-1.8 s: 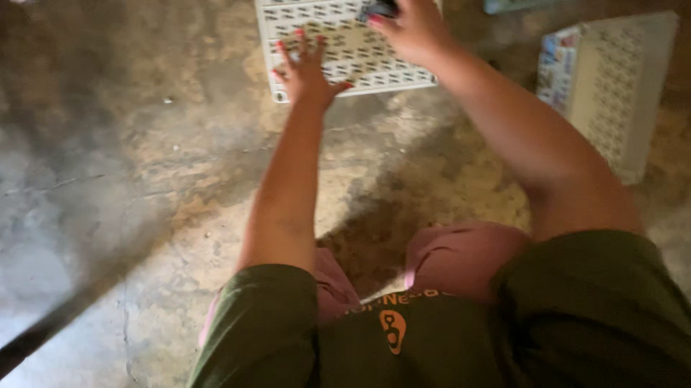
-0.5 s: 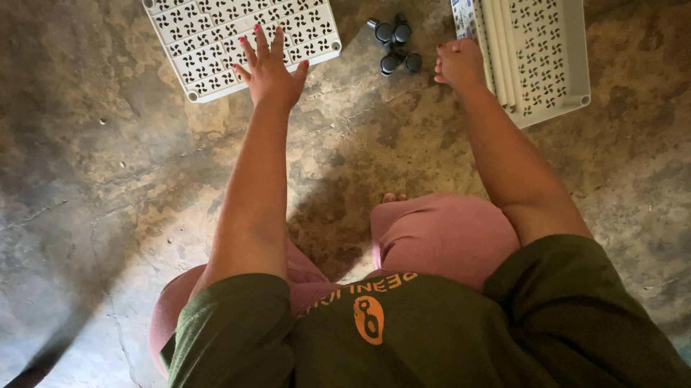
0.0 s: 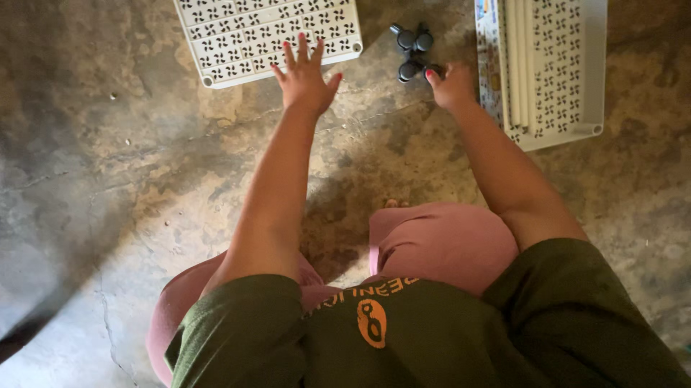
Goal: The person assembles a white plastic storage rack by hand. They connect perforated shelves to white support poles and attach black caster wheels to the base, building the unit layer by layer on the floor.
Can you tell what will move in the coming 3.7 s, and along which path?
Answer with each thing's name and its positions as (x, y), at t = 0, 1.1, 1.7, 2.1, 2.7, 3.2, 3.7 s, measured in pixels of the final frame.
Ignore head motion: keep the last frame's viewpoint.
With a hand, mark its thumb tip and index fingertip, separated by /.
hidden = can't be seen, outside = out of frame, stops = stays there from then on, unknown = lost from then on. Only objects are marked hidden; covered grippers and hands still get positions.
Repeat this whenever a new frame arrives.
white perforated shelf tray: (268, 19) (275, 39) (279, 57) (279, 60) (280, 48) (299, 25) outside
black caster wheel: (433, 72) (435, 78) (374, 48) (362, 40) (378, 40) stops
black caster wheel: (408, 71) (408, 71) (408, 71) (408, 71) (408, 71) (414, 77) (251, 59)
left hand: (341, 76)/(320, 36) (339, 99)/(320, 58) (344, 103)/(323, 55) (344, 104)/(325, 56) (338, 98)/(323, 54) (315, 103)/(306, 52) (332, 98)/(318, 58)
right hand: (428, 73)/(448, 64) (433, 93)/(436, 80) (381, 61)/(381, 41) (371, 58)/(358, 42) (402, 36)/(398, 27) (414, 79)/(418, 79) (265, 67)/(258, 50)

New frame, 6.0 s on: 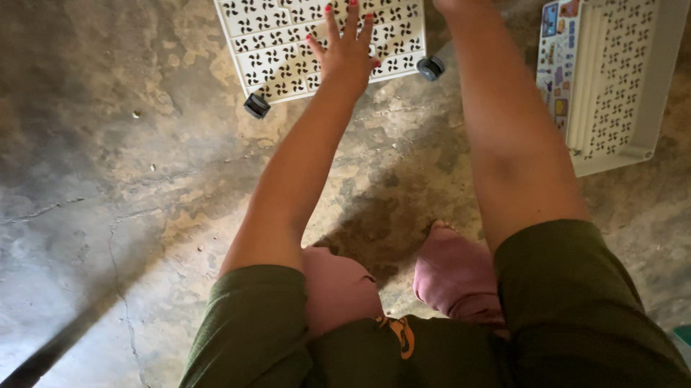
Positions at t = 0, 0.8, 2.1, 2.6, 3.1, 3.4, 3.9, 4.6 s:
white perforated shelf tray: (322, 32) (323, 34) outside outside (340, 9) outside outside outside
left hand: (377, 65)/(369, 15) (378, 63)/(370, 13) (379, 31)/outside (374, 52)/outside (348, 31)/outside (276, 46)/(243, 34) outside outside

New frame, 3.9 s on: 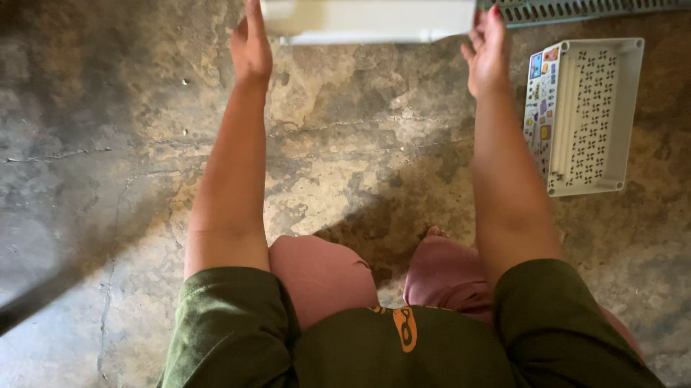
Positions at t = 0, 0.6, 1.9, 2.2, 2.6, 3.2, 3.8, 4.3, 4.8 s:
white perforated shelf tray: (369, 18) (362, 31) (344, 27) (344, 27) (346, 28) (353, 20) (348, 29) (337, 29) (337, 24)
white support pole: hidden hidden hidden hidden hidden (494, 33) (497, 42) (485, 49) (485, 49)
left hand: (251, 3)/(262, 10) outside/(273, 14) (408, 5)/outside (465, 70)/(447, 53) (439, 59)/(423, 43) (428, 45)/(428, 28) (400, 54)/(397, 39) (372, 68)/(365, 54) (366, 66)/(357, 51)
right hand: (497, 14)/(476, 12) (448, 2)/(449, 5) (539, 115)/(548, 111) (525, 165)/(541, 156) (546, 134)/(561, 137) (436, 46)/(447, 33) (437, 59)/(437, 55) (502, 70)/(518, 51) (542, 124)/(548, 120)

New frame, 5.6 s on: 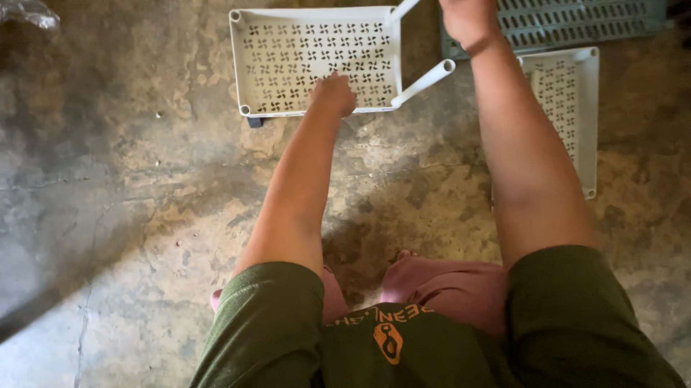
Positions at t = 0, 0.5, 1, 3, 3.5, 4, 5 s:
white perforated shelf tray: (315, 61) (319, 65) (315, 66) (350, 48) (353, 54) (338, 71) (326, 53)
left hand: (355, 97)/(343, 84) (361, 107)/(339, 100) (353, 95)/(339, 88) (338, 93)/(326, 83) (341, 98)/(328, 87) (350, 67)/(333, 49) (337, 87)/(319, 70)

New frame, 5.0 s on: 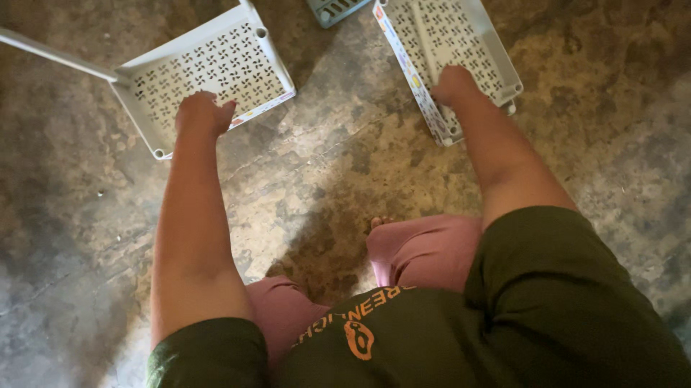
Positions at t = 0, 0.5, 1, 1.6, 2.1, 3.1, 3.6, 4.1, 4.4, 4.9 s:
white perforated shelf tray: (203, 81) (213, 89) (225, 80) (224, 69) (246, 87) stops
white perforated shelf tray: (448, 56) (448, 56) (448, 56) (448, 56) (448, 56) (491, 64) (520, 64) (531, 30) outside (167, 10)
white support pole: (424, 43) (318, 72) (142, 118) (128, 111) (147, 162) stops
left hand: (235, 106)/(215, 99) (226, 102)/(207, 102) (163, 89)/(154, 87) (165, 99)/(160, 98) (208, 147)/(202, 145) (403, 92)/(394, 83) (417, 30)/(402, 16) outside/(404, 1) outside (38, 84)/(63, 102)

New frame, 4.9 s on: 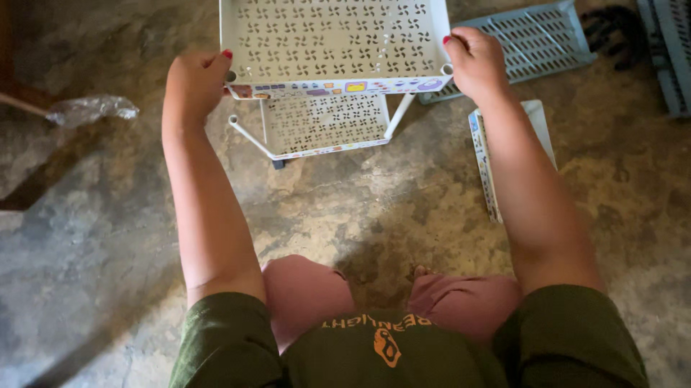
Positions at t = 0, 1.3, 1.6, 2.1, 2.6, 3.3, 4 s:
white perforated shelf tray: (337, 38) (312, 43) (312, 46) (311, 50) (314, 49) (313, 54) (307, 54)
left hand: (228, 53)/(230, 70) (216, 73)/(220, 87) (221, 80)/(225, 88) (214, 68)/(227, 89) (210, 70)/(228, 82) (206, 72)/(227, 87) (198, 68)/(220, 80)
right hand: (449, 40)/(449, 40) (419, 34)/(421, 34) (418, 35)/(420, 36) (416, 34)/(414, 37) (418, 32)/(419, 28) (423, 38)/(412, 51) (421, 36)/(413, 34)

